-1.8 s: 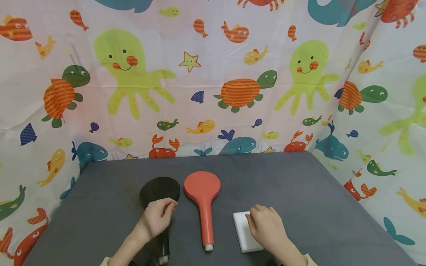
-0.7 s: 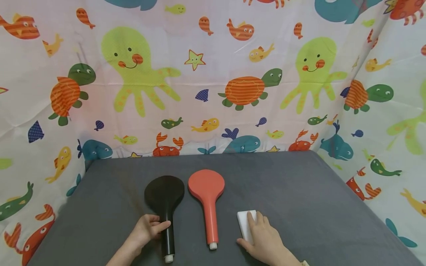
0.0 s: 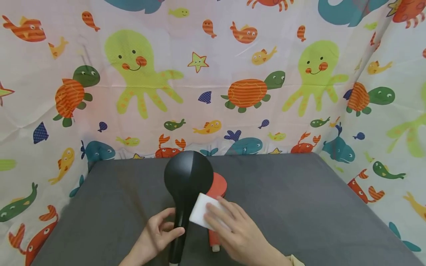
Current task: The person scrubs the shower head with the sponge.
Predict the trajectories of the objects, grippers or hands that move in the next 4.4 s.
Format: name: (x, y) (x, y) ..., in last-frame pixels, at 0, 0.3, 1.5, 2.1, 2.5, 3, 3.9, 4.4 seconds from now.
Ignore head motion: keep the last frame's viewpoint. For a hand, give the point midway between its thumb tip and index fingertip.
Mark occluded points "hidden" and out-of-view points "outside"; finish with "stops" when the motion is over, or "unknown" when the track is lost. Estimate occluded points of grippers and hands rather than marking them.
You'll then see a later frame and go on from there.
black shower head: (186, 194) (209, 190) (204, 206) (205, 208) (193, 195) (206, 205) (197, 202) (190, 205)
white sponge: (207, 212) (193, 212) (226, 167) (217, 173) (209, 200) (231, 164) (226, 174) (210, 195)
left hand: (186, 218) (196, 227) (201, 232) (203, 232) (198, 228) (202, 232) (196, 227) (194, 226)
right hand: (211, 222) (199, 222) (222, 176) (216, 184) (212, 208) (229, 173) (226, 184) (213, 204)

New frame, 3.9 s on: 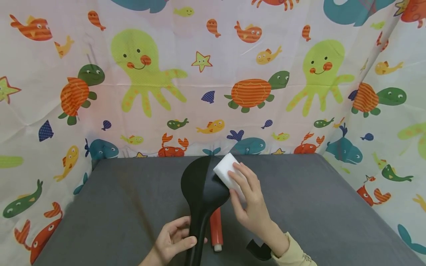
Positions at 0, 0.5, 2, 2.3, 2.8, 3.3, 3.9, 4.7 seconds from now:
black shower head: (202, 201) (195, 204) (195, 198) (207, 205) (198, 198) (214, 208) (210, 203) (211, 202)
white sponge: (230, 174) (213, 194) (226, 188) (237, 167) (235, 192) (242, 170) (247, 174) (246, 170)
left hand: (199, 226) (197, 225) (195, 224) (199, 230) (195, 222) (201, 228) (197, 221) (194, 218)
right hand: (229, 184) (216, 204) (227, 191) (240, 170) (238, 186) (246, 168) (248, 173) (247, 169)

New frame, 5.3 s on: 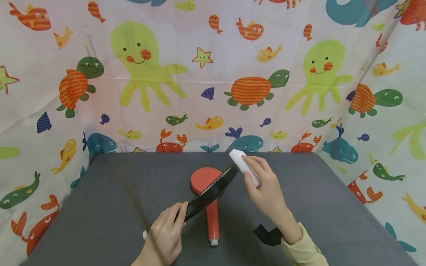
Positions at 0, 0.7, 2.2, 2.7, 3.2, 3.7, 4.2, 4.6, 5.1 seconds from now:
black shower head: (206, 197) (194, 207) (196, 207) (209, 197) (205, 196) (198, 208) (206, 211) (199, 207) (208, 210)
white sponge: (244, 167) (212, 193) (212, 193) (251, 168) (232, 180) (208, 186) (222, 173) (214, 197) (224, 171)
left hand: (189, 210) (188, 211) (189, 211) (193, 212) (194, 211) (200, 222) (201, 229) (199, 224) (202, 228)
right hand: (243, 166) (213, 202) (214, 203) (255, 166) (233, 180) (207, 196) (219, 180) (212, 200) (220, 177)

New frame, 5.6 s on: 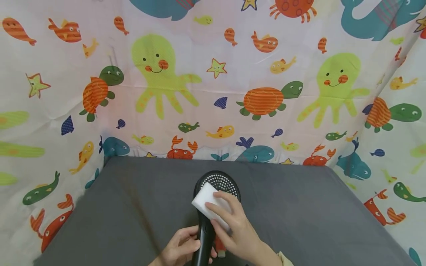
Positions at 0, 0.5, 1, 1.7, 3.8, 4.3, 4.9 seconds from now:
black shower head: (207, 220) (209, 210) (214, 221) (194, 198) hidden (180, 196) (186, 201)
white sponge: (211, 204) (233, 194) (223, 184) (204, 240) (202, 218) (205, 248) (207, 237)
left hand: (209, 233) (209, 231) (213, 239) (197, 217) unknown
right hand: (213, 208) (230, 196) (221, 191) (206, 248) (203, 227) (206, 245) (206, 234)

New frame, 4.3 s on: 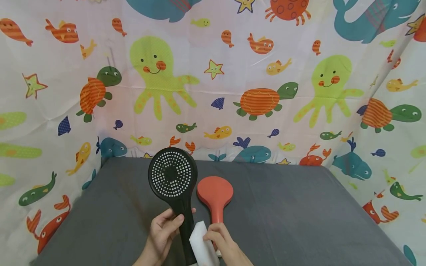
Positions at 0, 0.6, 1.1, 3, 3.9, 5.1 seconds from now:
black shower head: (178, 194) (184, 199) (193, 206) (184, 191) (182, 195) hidden
white sponge: (203, 245) (205, 234) (215, 208) (196, 214) (197, 212) (198, 221)
left hand: (189, 210) (194, 217) (201, 224) (193, 223) (187, 216) unknown
right hand: (204, 241) (204, 230) (214, 208) (197, 224) (197, 223) (199, 229)

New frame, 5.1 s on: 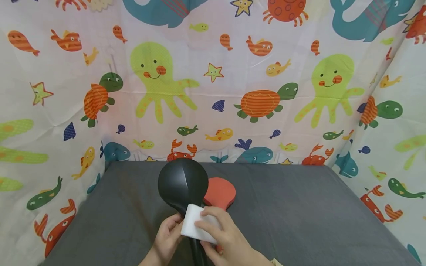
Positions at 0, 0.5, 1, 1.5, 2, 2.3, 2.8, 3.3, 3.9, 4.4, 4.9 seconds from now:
black shower head: hidden (185, 203) (179, 200) (195, 209) (190, 206) (198, 212) (176, 199) (159, 194) (164, 196) (183, 199) (182, 204)
white sponge: (199, 224) (202, 238) (208, 237) (218, 212) (210, 238) (223, 210) (207, 237) (191, 251) (202, 243) (211, 236) (247, 223)
right hand: (200, 232) (203, 245) (207, 235) (218, 206) (212, 230) (224, 203) (207, 235) (193, 260) unknown

